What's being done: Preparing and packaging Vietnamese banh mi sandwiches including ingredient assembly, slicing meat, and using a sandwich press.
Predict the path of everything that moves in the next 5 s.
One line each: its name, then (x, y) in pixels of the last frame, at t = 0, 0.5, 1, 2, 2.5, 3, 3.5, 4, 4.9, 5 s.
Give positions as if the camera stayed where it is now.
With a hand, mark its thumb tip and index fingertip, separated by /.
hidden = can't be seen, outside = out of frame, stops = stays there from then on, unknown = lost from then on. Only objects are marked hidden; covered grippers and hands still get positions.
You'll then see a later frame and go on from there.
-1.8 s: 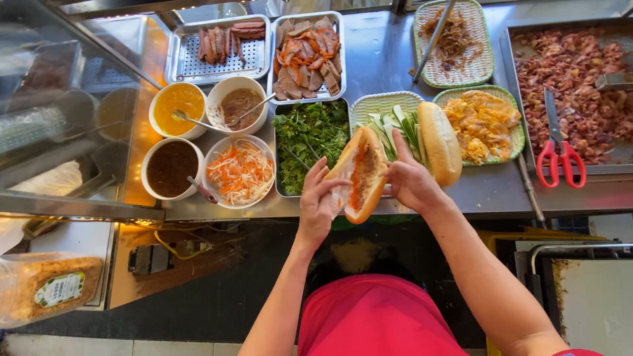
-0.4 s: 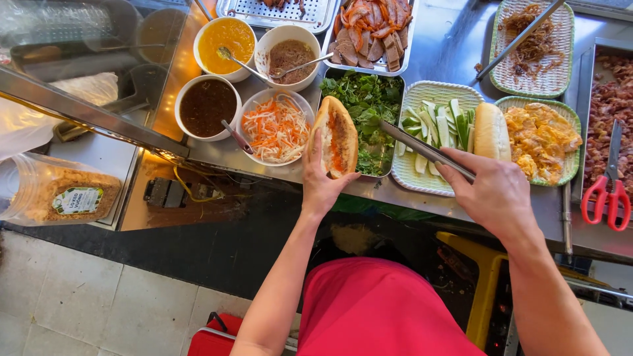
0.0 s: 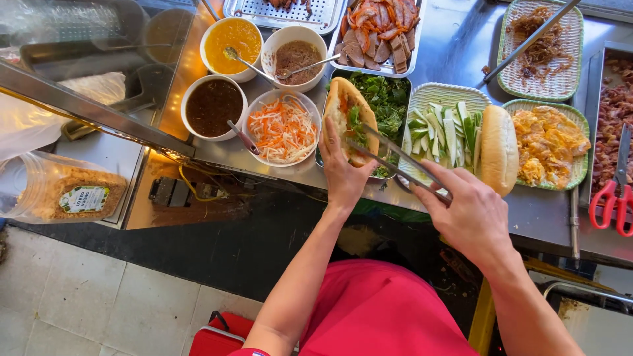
split baguette sandwich: (351, 122) (345, 130) (332, 140) (364, 126) (391, 134) (380, 140) (377, 139) (375, 135) (353, 107) (346, 102)
metal tongs: (401, 164) (408, 137) (418, 143) (483, 150) (481, 159) (453, 137) (457, 142) (482, 133) (378, 133) (376, 128)
left hand: (383, 159)/(323, 117) (375, 172)/(318, 125) (355, 173)/(311, 131) (385, 164)/(336, 120) (403, 178)/(371, 125) (395, 184)/(357, 129) (393, 180)/(355, 127) (389, 175)/(355, 122) (373, 155)/(326, 98) (367, 148)/(322, 95)
right hand: (416, 191)/(424, 162) (420, 164)/(428, 139) (428, 160)/(436, 145) (488, 171)/(502, 154) (486, 181)/(496, 165) (457, 160)/(462, 136) (467, 163)/(462, 137) (496, 154)/(506, 142) (397, 162)/(408, 139) (394, 156)/(405, 132)

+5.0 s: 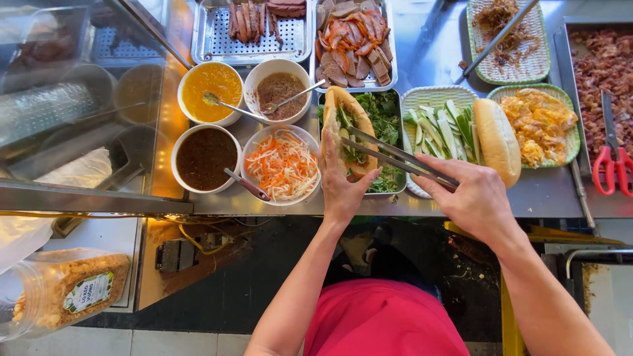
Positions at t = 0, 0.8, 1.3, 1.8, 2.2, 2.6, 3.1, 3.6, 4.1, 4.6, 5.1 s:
split baguette sandwich: (350, 132) (345, 103) (338, 94) (308, 96) (300, 95) (314, 90) (294, 94) (283, 92) (214, 106) (216, 96) (212, 122)
metal tongs: (400, 159) (404, 72) (407, 79) (374, 42) (377, 43) (360, 74) (378, 74) (351, 100) (283, 34) (276, 89) (269, 119)
left hand: (378, 172)/(325, 129) (373, 135)/(320, 102) (366, 130)/(309, 93) (343, 127)/(275, 98) (333, 122)/(268, 93) (344, 124)/(282, 86) (329, 123)/(264, 92) (322, 120)/(251, 94) (257, 127)/(176, 109) (258, 123)/(184, 99) (257, 144)/(178, 123)
right hand: (417, 180)/(422, 153) (416, 84)/(420, 70) (425, 94)/(424, 82) (384, 56)/(389, 35) (386, 57)/(392, 42) (385, 92)/(381, 71) (391, 87)/(391, 68) (379, 108)/(375, 92) (291, 46)/(290, 34) (292, 108)/(299, 88) (292, 140)/(294, 109)

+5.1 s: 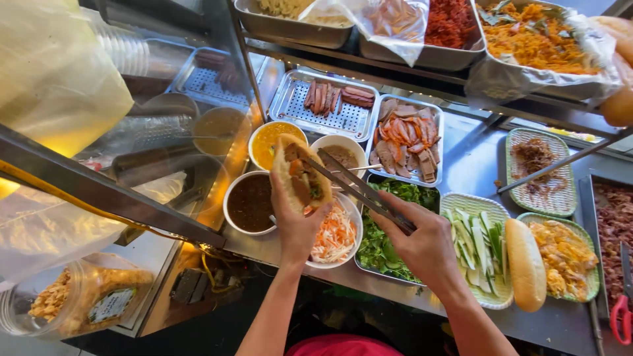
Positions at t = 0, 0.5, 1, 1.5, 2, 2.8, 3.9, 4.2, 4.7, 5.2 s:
split baguette sandwich: (302, 174) (258, 245) (253, 249) (264, 240) (277, 236) (267, 234) (271, 234) (253, 240) (222, 266) (210, 263)
metal tongs: (362, 191) (375, 238) (376, 238) (375, 242) (329, 246) (351, 239) (338, 246) (350, 229) (341, 226) (341, 226)
sauce ladle with brown handle: (273, 220) (273, 220) (273, 220) (273, 220) (273, 220) (273, 220) (273, 220) (273, 220) (281, 216) (269, 189)
left hand: (333, 204)/(274, 166) (296, 272)/(225, 247) (285, 285)/(222, 246) (295, 275)/(235, 231) (311, 277)/(241, 231) (300, 273)/(233, 227) (305, 273)/(236, 232) (285, 280)/(218, 239) (223, 315)/(193, 268) (203, 308)/(184, 265)
right hand: (379, 215)/(385, 190) (391, 269)/(394, 242) (376, 272)/(382, 251) (371, 288)/(383, 265) (321, 297)/(332, 266) (347, 297)/(359, 266) (333, 298)/(344, 266) (344, 272)/(360, 247) (291, 232)/(304, 211) (285, 196)/(285, 188)

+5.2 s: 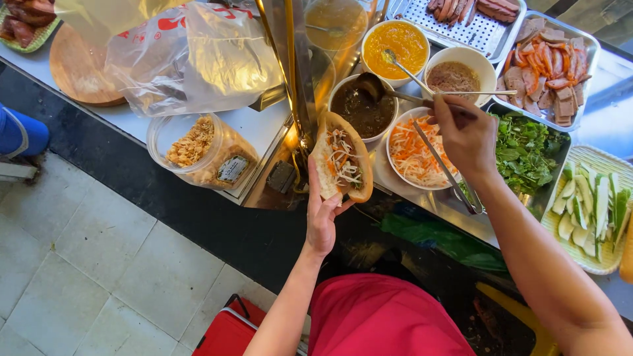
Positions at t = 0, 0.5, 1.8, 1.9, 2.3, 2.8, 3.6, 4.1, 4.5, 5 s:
split baguette sandwich: (341, 158) (352, 131) (335, 158) (330, 166) (372, 173) outside outside outside outside outside
sauce ladle with brown handle: (410, 98) (448, 99) (399, 127) (385, 138) (390, 148) (395, 158) stops
left hand: (335, 197)/(310, 157) (339, 159)/(321, 128) (276, 179)/(305, 151) (270, 187)/(299, 159) (313, 190)/(338, 162) (580, 315)/(566, 265) outside outside outside outside
right hand: (436, 105)/(434, 98) (514, 105)/(498, 104) (425, 158)/(426, 147) (399, 165)/(403, 153) (411, 181)/(411, 169) outside outside outside outside outside

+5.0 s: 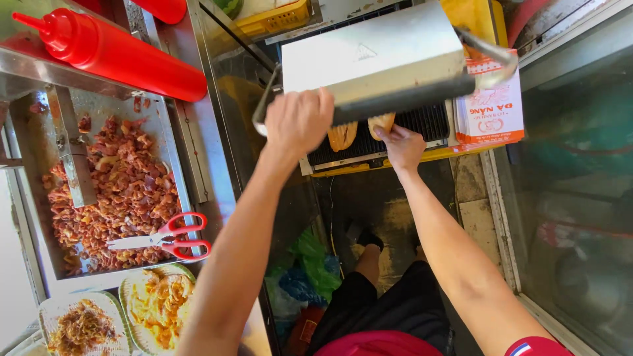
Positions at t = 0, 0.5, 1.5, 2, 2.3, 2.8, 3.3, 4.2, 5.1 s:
sandwich press lid with handle: (370, 59) (364, 125) outside hidden hidden hidden hidden hidden hidden
left hand: (324, 96)/(314, 103) (338, 198)/(334, 202) outside outside outside outside outside outside outside
right hand: (379, 130)/(392, 124) (377, 231)/(373, 228) outside outside outside outside outside outside outside

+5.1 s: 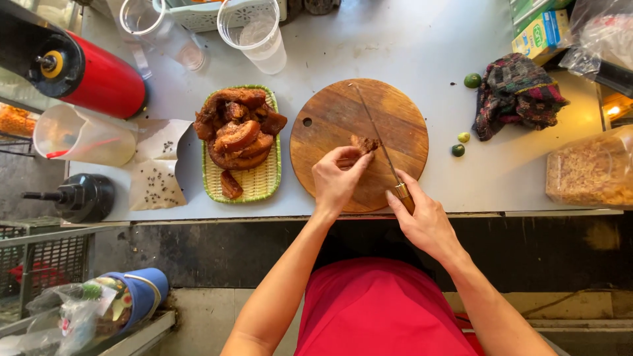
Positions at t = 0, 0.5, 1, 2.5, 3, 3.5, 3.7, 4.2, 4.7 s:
knife with wooden handle: (381, 146) (379, 143) (383, 141) (356, 137) (351, 129) (363, 146) (361, 141) (373, 149) (356, 143)
small piece of roast pork: (358, 151) (357, 141) (353, 134) (354, 139) (353, 137) (355, 135) (355, 132) (355, 131) (348, 140)
left hand: (366, 158)/(358, 149) (360, 151)/(356, 128) (355, 145)/(350, 124) (348, 147)/(347, 128) (345, 147)/(345, 128) (346, 142)/(348, 127) (347, 143)/(349, 129) (346, 143)/(345, 128) (345, 148)/(343, 133)
right hand: (390, 195)/(400, 169) (382, 190)/(394, 170) (385, 187)/(396, 168) (373, 185)/(378, 165) (372, 180)/(375, 161) (382, 192)/(385, 173) (382, 188)/(385, 170) (391, 190)/(392, 173) (374, 191)/(379, 172)

